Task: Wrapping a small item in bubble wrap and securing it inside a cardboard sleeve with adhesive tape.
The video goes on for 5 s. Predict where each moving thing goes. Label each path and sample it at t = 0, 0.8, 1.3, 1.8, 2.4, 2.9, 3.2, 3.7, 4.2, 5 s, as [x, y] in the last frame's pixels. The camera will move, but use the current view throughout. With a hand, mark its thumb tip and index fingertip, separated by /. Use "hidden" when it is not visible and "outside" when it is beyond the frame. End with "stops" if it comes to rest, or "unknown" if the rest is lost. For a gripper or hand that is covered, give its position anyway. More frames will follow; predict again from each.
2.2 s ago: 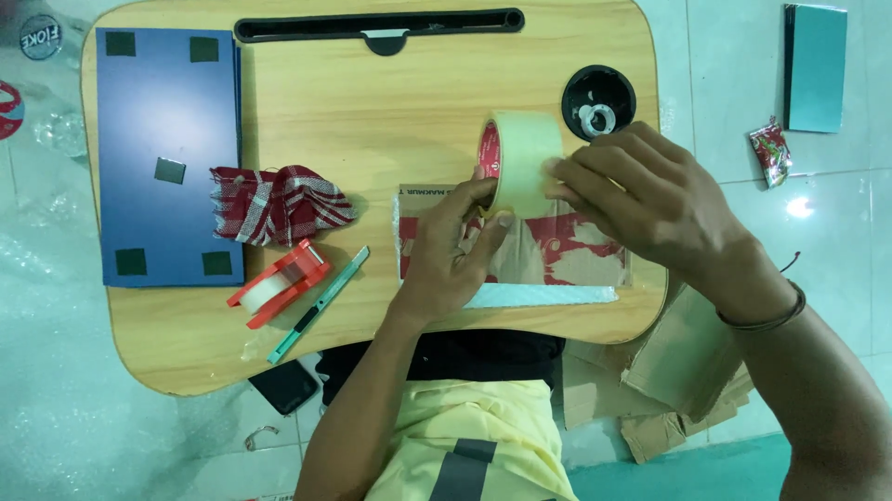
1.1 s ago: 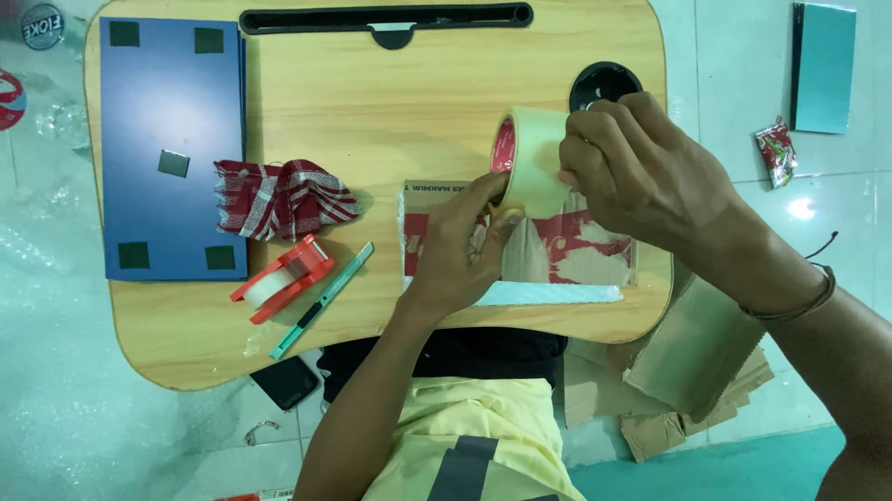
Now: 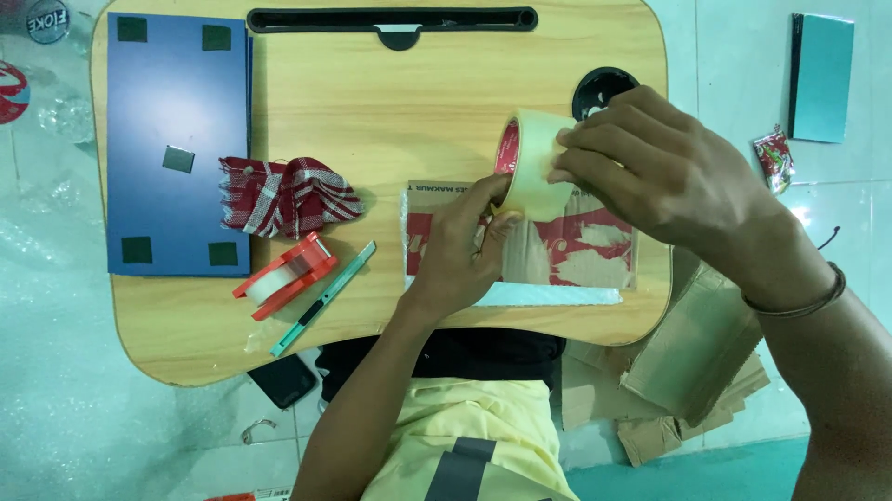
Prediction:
clear packing tape roll: [537, 166] [541, 172] [532, 191] [510, 252] [525, 257] [524, 315] [528, 318] [524, 316] [527, 319] [531, 340]
left hand: [517, 215]/[520, 182] [520, 225]/[517, 189] [548, 248]/[534, 202] [553, 337]/[550, 301] [522, 273]/[489, 203] [566, 370]/[516, 296] [572, 365]/[524, 299] [568, 363]/[521, 298] [571, 366]/[524, 304] [551, 386]/[523, 318]
right hand: [568, 171]/[566, 158] [590, 118]/[599, 120] [589, 114]/[580, 121] [560, 157]/[543, 173] [577, 166]/[563, 173] [518, 221]/[524, 228] [522, 231]/[522, 231] [559, 228]/[509, 193] [544, 242]/[515, 194] [528, 261]/[564, 230]

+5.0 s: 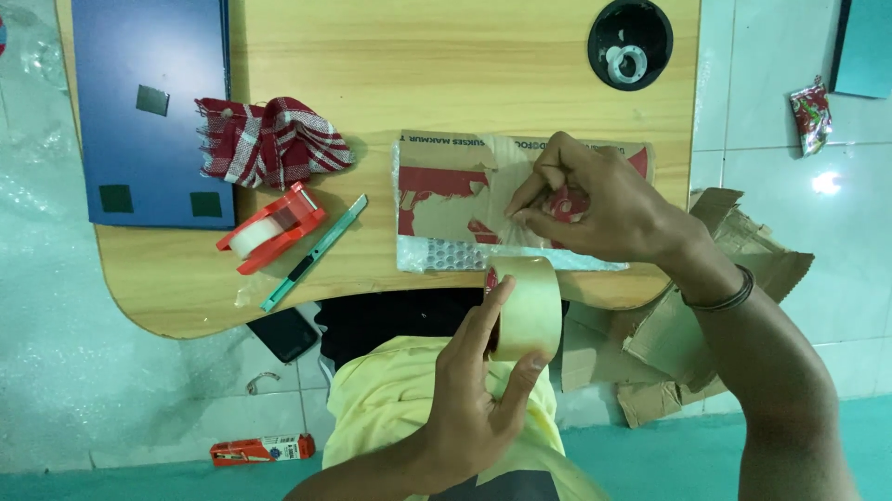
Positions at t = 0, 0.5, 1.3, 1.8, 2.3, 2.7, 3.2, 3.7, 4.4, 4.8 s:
clear packing tape roll: [523, 308] [513, 343] [505, 331] stops
cardboard sleeve with bubble-wrapped item: [523, 203] [523, 203] [523, 203] [523, 203] [520, 213] [530, 228] stops
left hand: [541, 356]/[516, 284] [533, 370]/[524, 327] [521, 363]/[517, 321] [518, 361]/[514, 318] [516, 365]/[513, 318] [513, 368]/[513, 326] stops
right hand: [527, 224]/[566, 190] [525, 219]/[535, 203] [522, 210]/[516, 202] [503, 218]/[517, 184] [541, 313]/[522, 227] [543, 298]/[526, 233] [543, 297]/[553, 218] [540, 297]/[545, 215] [538, 296]/[545, 212] [532, 290]/[507, 245]

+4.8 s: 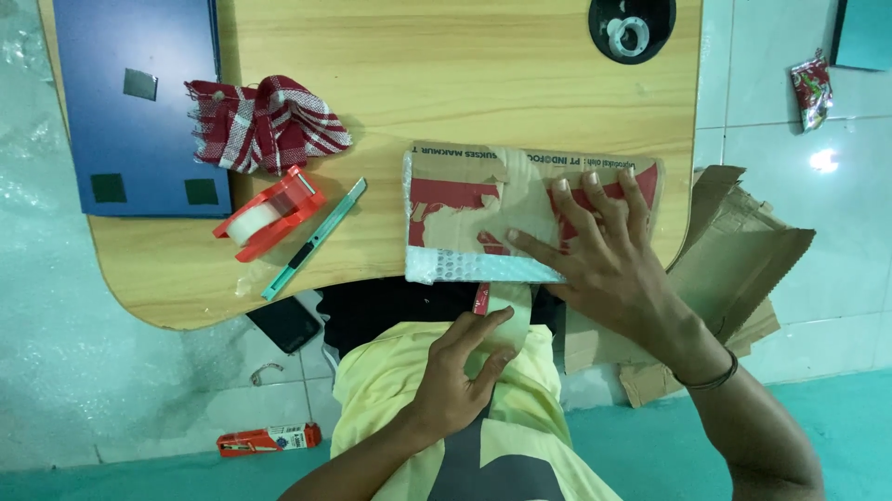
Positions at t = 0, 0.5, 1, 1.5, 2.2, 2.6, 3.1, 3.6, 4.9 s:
clear packing tape roll: [502, 319] [509, 324] [503, 321] [509, 334] [541, 321] [578, 276] [567, 261] [565, 257] [574, 253]
cardboard sleeve with bubble-wrapped item: [531, 216] [535, 227] [533, 222] [543, 249] [551, 241] [563, 203] [566, 185] [569, 188] [576, 176]
left hand: [510, 355]/[512, 313] [517, 363]/[519, 323] [516, 358]/[517, 317] [516, 371]/[520, 334] [536, 360]/[532, 328] [573, 326]/[553, 294] [568, 276]/[553, 255] [573, 269]/[551, 249] [587, 288]/[575, 289]
right hand: [535, 277]/[508, 233] [579, 264]/[529, 235] [574, 261]/[529, 230] [580, 287]/[539, 260] [622, 301]/[565, 242] [662, 237]/[584, 201] [677, 206]/[597, 178] [606, 238]/[612, 168] [590, 191]/[624, 183]

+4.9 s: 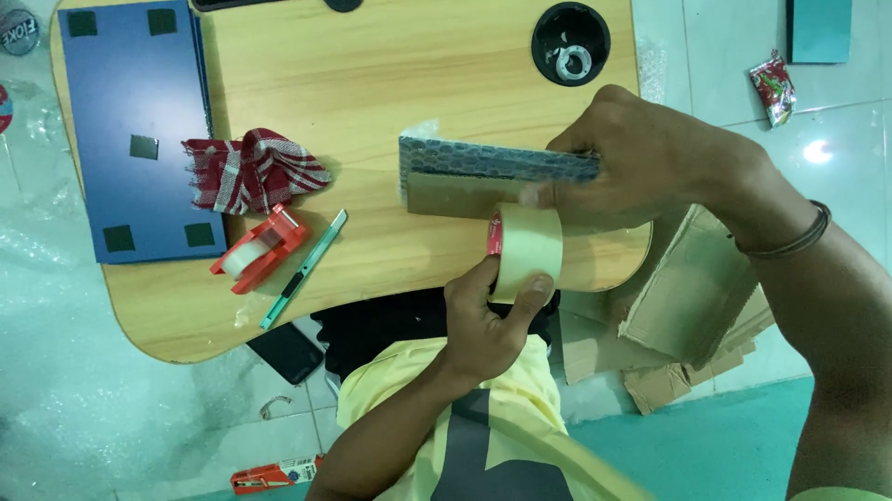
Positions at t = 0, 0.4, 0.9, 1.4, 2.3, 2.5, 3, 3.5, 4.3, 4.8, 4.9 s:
green utility knife: [304, 270] [304, 270] [304, 270] [304, 270] [304, 270] [304, 270] [304, 270] [304, 270] [300, 269] [324, 270] [335, 271]
left hand: [540, 283]/[531, 286] [537, 278]/[529, 278] [536, 279]/[521, 287] [540, 280]/[522, 286] [534, 256]/[519, 276] [537, 259]/[528, 266] [533, 260]/[519, 275] [536, 277]/[518, 278] [318, 292]/[296, 261] [324, 286]/[318, 262] [337, 282]/[336, 257]
right hand: [531, 195]/[569, 186] [521, 189]/[556, 179] [527, 204]/[577, 196] [545, 194]/[570, 185] [523, 192]/[567, 177] [529, 198]/[564, 172] [524, 191]/[557, 165] [518, 200]/[563, 179] [544, 207]/[535, 121] [565, 224]/[559, 171] [575, 229]/[560, 161]

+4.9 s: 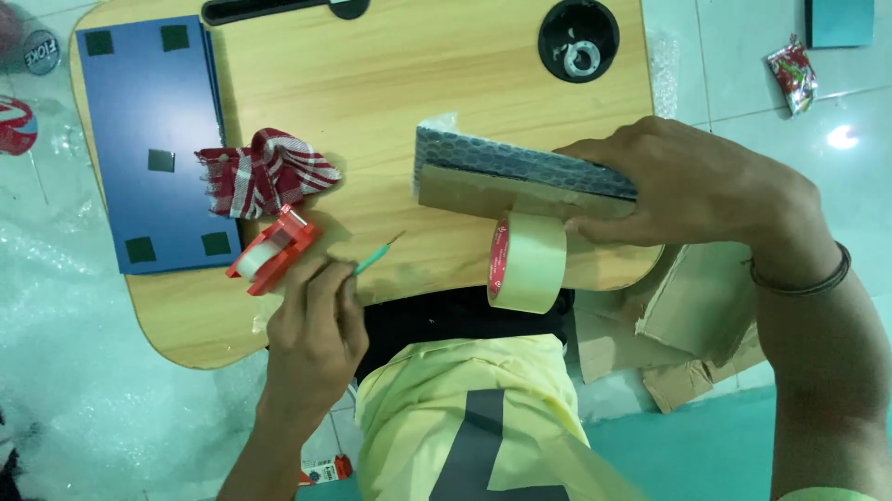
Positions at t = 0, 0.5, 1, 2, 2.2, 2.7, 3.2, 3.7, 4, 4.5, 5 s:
clear packing tape roll: [527, 262] [527, 262] [527, 262] [527, 262] [527, 262] [527, 262] [528, 269] [523, 291] [518, 292] stops
cardboard sleeve with bubble-wrapped item: [539, 185] [555, 194] [552, 207] [553, 198] [555, 199] [555, 193] [546, 190] [546, 193] [544, 183] [536, 174] [534, 177]
green utility knife: [347, 276] [477, 229] [486, 225] [480, 233] [486, 227] [441, 227] [469, 271] [467, 312] [457, 312] stops
left hand: [349, 286]/[346, 263] [467, 226]/[501, 197] [482, 220]/[513, 197] [490, 232]/[513, 205] [489, 221]/[500, 210] [444, 235]/[473, 200] [515, 296]/[476, 298] [500, 333]/[472, 332] [496, 332]/[468, 328] [493, 332]/[466, 328] [491, 334]/[459, 329]
right hand: [585, 229]/[569, 159] [543, 198]/[589, 145] [586, 171]/[577, 156] [573, 172]/[580, 148] [588, 179]/[579, 152] [542, 178]/[578, 146] [582, 189]/[569, 131] [561, 250]/[568, 120] [541, 195]/[563, 126] [504, 183]/[549, 113] [542, 164]/[557, 127]

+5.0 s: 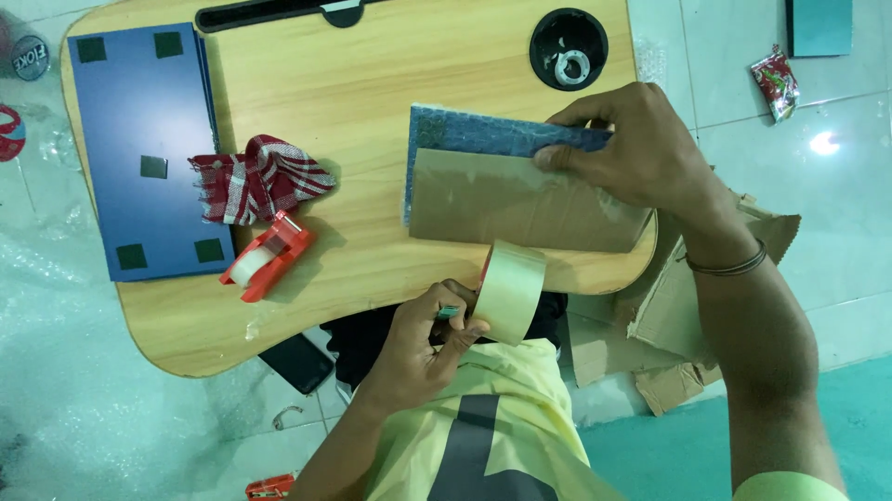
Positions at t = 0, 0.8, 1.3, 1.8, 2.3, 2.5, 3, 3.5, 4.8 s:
clear packing tape roll: [509, 292] [473, 294] [306, 251] [253, 76] [251, 39] [251, 41] [361, 111] [365, 157] [413, 275]
cardboard sleeve with bubble-wrapped item: [531, 178] [530, 184] [525, 189] [512, 201] [516, 198] [516, 198] [508, 211] stops
green utility knife: [447, 313] [410, 325] [215, 301] [203, 94] [255, 66] [257, 78] [280, 139] [309, 193] [360, 233]
left hand: [487, 334]/[456, 329] [459, 336]/[421, 338] [298, 286]/[270, 318] [259, 110]/[222, 117] [264, 78]/[246, 58] [267, 87]/[252, 77] [352, 146]/[332, 135] [368, 185]/[348, 195] [400, 220]/[386, 257]
right hand: [539, 165]/[553, 129] [538, 173]/[550, 126] [528, 198]/[528, 128] [508, 208]/[514, 135] [564, 220]/[578, 131] [561, 228]/[573, 145] [474, 123]/[467, 59] [410, 108]/[408, 97] [454, 137]/[458, 144]

